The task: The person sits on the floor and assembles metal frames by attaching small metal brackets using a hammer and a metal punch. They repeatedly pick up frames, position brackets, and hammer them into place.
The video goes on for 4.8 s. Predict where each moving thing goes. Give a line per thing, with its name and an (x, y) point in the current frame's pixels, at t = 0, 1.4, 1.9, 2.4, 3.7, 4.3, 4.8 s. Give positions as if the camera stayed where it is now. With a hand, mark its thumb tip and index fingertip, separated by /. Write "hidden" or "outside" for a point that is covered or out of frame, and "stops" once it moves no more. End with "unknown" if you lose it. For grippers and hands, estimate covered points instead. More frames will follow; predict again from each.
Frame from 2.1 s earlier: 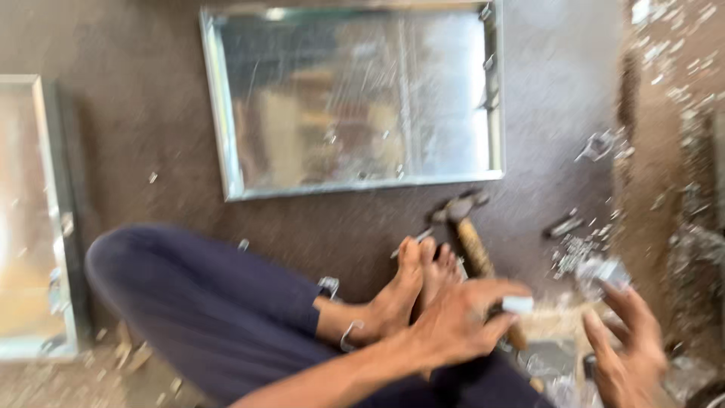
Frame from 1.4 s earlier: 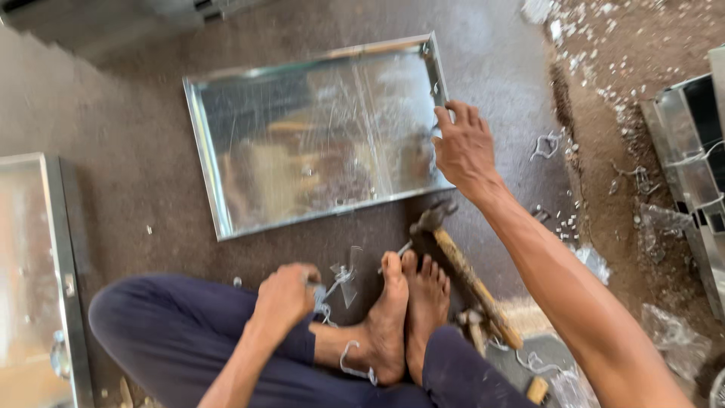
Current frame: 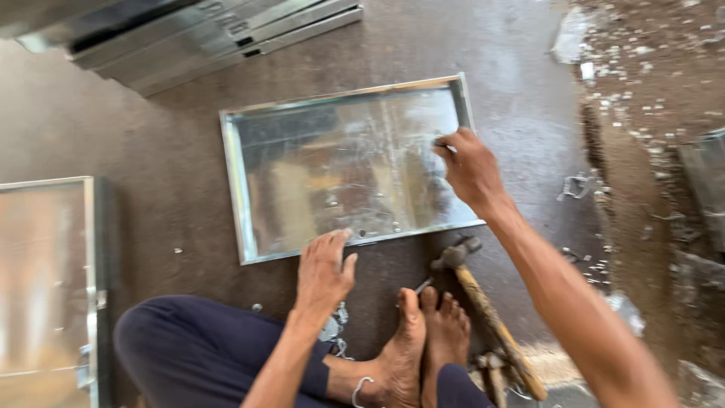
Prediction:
shallow sheet-metal tray frame: (353, 168) (366, 200) (368, 200) (369, 200) (335, 162) stops
wooden-handled ball-peen hammer: (487, 308) (380, 159) (380, 163) (378, 162) (479, 320) (488, 346) (488, 346)
small silver lock plate: (330, 328) (330, 328) (330, 328) (330, 328) (326, 335) (390, 373) outside
silver key: (351, 308) (351, 308) (351, 308) (351, 308) (351, 308) (394, 403) (443, 356)
left hand: (356, 254)/(350, 230) (340, 198)/(306, 126) (337, 195)/(310, 129) (337, 195)/(310, 133) (323, 357)/(312, 323) (382, 378)/(379, 362) outside
right hand: (457, 153)/(455, 149) (402, 196)/(411, 180) (399, 197)/(406, 183) (399, 197)/(406, 180) (480, 351)/(485, 341) (387, 375)/(379, 331) outside

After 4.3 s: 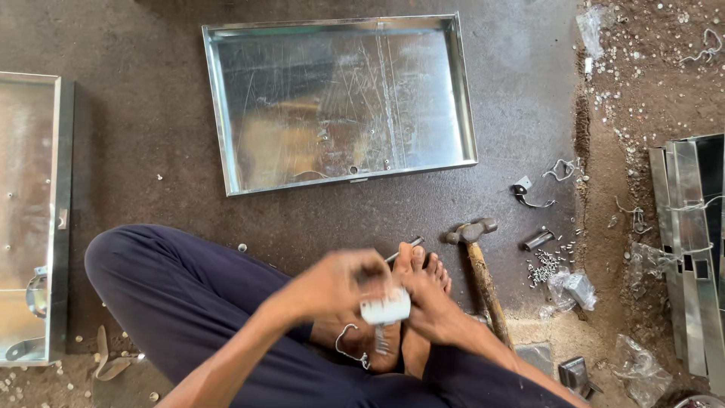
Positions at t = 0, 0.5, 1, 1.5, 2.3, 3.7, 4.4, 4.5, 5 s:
small silver lock plate: (385, 307) (405, 362) (424, 287) (439, 230) (462, 240) (369, 158) (375, 160) stops
silver key: (382, 338) (440, 293) (487, 256) (527, 226) (480, 247) (436, 206) (442, 217) stops
silver key with white string: hidden hidden hidden (510, 218) (509, 201) stops
left hand: (397, 293)/(390, 285) (424, 389)/(428, 356) (312, 340)/(287, 341) (448, 264)/(438, 213) (460, 254)/(454, 228) (381, 176)/(364, 145) (374, 182)/(373, 146) (373, 182)/(373, 146) (373, 189)/(371, 146)
right hand: (388, 303)/(385, 263) (433, 360)/(450, 361) (646, 299)/(643, 288) (535, 225)/(544, 212) (497, 247)/(489, 234) (447, 222)/(448, 210) (416, 204)/(415, 196) (416, 198)/(416, 191) (427, 165)/(426, 154)

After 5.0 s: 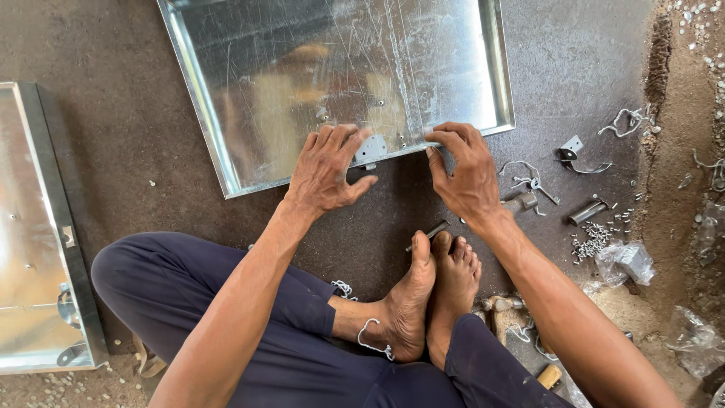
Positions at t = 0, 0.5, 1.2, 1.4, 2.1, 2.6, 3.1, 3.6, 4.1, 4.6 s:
shallow sheet-metal tray frame: (340, 70) (346, 84) (353, 21) (330, 99) (324, 74) (338, 87) (341, 95) (342, 94) (340, 92) (332, 88)
wooden-handled ball-peen hammer: (519, 215) (519, 215) (519, 215) (519, 215) (519, 215) (519, 215) (519, 215) (519, 215) (519, 215) (463, 226)
small silver lock plate: (369, 148) (372, 155) (351, 28) (381, 163) (357, 155) (359, 131) (362, 147) (364, 150) (362, 154) (369, 155)
left hand: (369, 182)/(363, 131) (374, 189)/(370, 137) (303, 97)/(300, 73) (373, 187)/(376, 142) (355, 187)/(357, 140) (348, 177)/(349, 126) (355, 181)/(362, 138) (361, 178)/(366, 135) (367, 183)/(364, 140) (367, 144)/(362, 139)
right hand: (432, 152)/(431, 138) (444, 164)/(445, 136) outside (469, 166)/(473, 135) (643, 201)/(650, 203) (379, 170)/(384, 159) (488, 134)/(497, 136) (481, 134)/(490, 135) (509, 287)/(542, 273) (483, 269)/(484, 256)

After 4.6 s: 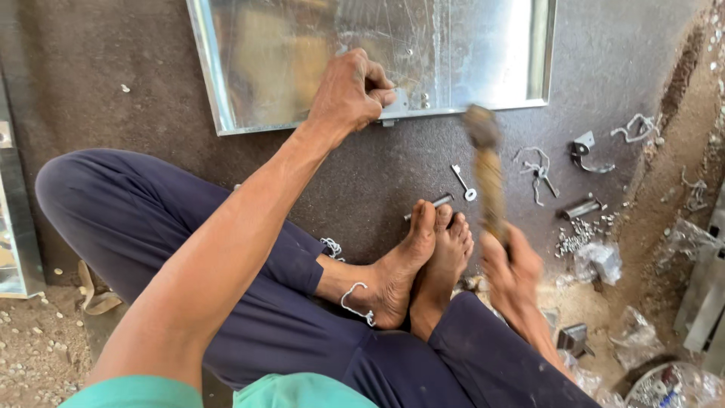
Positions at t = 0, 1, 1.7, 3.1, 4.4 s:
wooden-handled ball-peen hammer: (491, 187) (444, 132) (517, 302) (469, 170) (507, 246)
thick cylindrical metal punch: (580, 209) (580, 209) hidden (401, 99) (379, 239)
left hand: (390, 94)/(385, 88) (388, 85)/(372, 76) (571, 217)/(578, 214) (400, 104)/(404, 84) (375, 164)/(379, 112)
right hand: (487, 235)/(487, 224) (458, 179)/(459, 187) (510, 335)/(496, 345) (478, 221)/(480, 229) (570, 271)/(572, 269)

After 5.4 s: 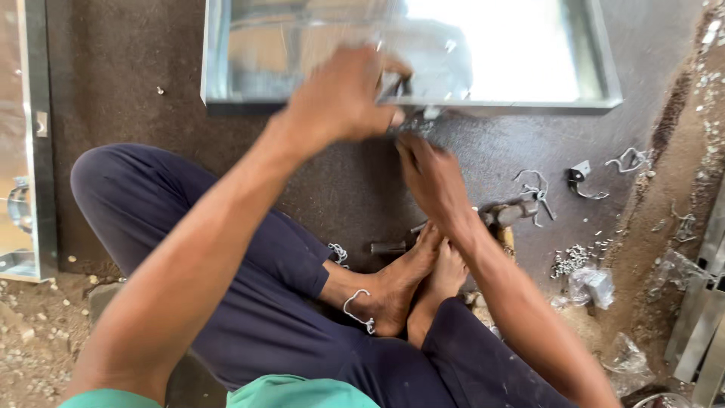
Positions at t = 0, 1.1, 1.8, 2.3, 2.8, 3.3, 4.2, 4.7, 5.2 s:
shallow sheet-metal tray frame: (408, 34) (394, 39) (398, 46) (401, 37) stops
wooden-handled ball-peen hammer: (505, 236) (505, 236) hidden hidden hidden (512, 250) (442, 152) (465, 164) (675, 240)
small silver lock plate: (426, 95) (406, 108) (414, 98) (410, 100) (408, 107) stops
thick cylindrical metal punch: (389, 248) (389, 248) (389, 248) (389, 248) (389, 248) (386, 168) (383, 94) (385, 118) (393, 108)
left hand: (395, 118)/(400, 78) (381, 136)/(397, 93) (371, 119)/(397, 82) (376, 126)/(396, 87) (382, 125)/(392, 87) (387, 196)/(392, 174) (378, 97)/(381, 90) (364, 99)/(385, 89) (367, 107)/(386, 96)
right hand: (404, 150)/(404, 138) (430, 166)/(423, 155) (510, 100)/(508, 108) (499, 112)/(501, 116) (508, 123)/(510, 124) (512, 280)/(529, 282) (465, 205)/(465, 212) (466, 206)/(467, 211) (600, 252)/(565, 240)

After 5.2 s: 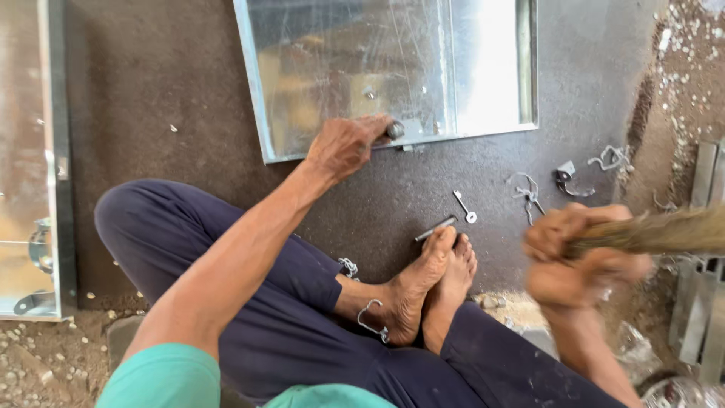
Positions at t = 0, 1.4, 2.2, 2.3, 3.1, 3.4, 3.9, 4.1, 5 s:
shallow sheet-metal tray frame: (391, 59) (479, 24) outside outside outside (484, 17) (505, 74) (509, 80) (444, 32)
wooden-handled ball-peen hammer: (663, 232) (604, 261) stops
small silver lock plate: (408, 130) (487, 19) outside outside outside (504, 10) (501, 97) (500, 129) (452, 117)
silver key: (464, 206) (465, 188) outside outside (475, 5) (462, 51) (445, 144) (526, 199) (535, 146)
thick cylindrical metal punch: (393, 130) (467, 176) stops
left hand: (370, 131)/(386, 121) (449, 66)/(435, 18) outside outside outside (483, 54)/(476, 16) (498, 126)/(505, 97) (486, 142)/(497, 117) (545, 145)/(569, 135)
right hand: (596, 249)/(563, 240) (479, 201)/(482, 194) (515, 12)/outside (502, 21)/outside (542, 14)/(488, 31) (494, 83)/(497, 94) (468, 178)/(476, 179) (555, 219)/(572, 207) (599, 225)/(600, 219)

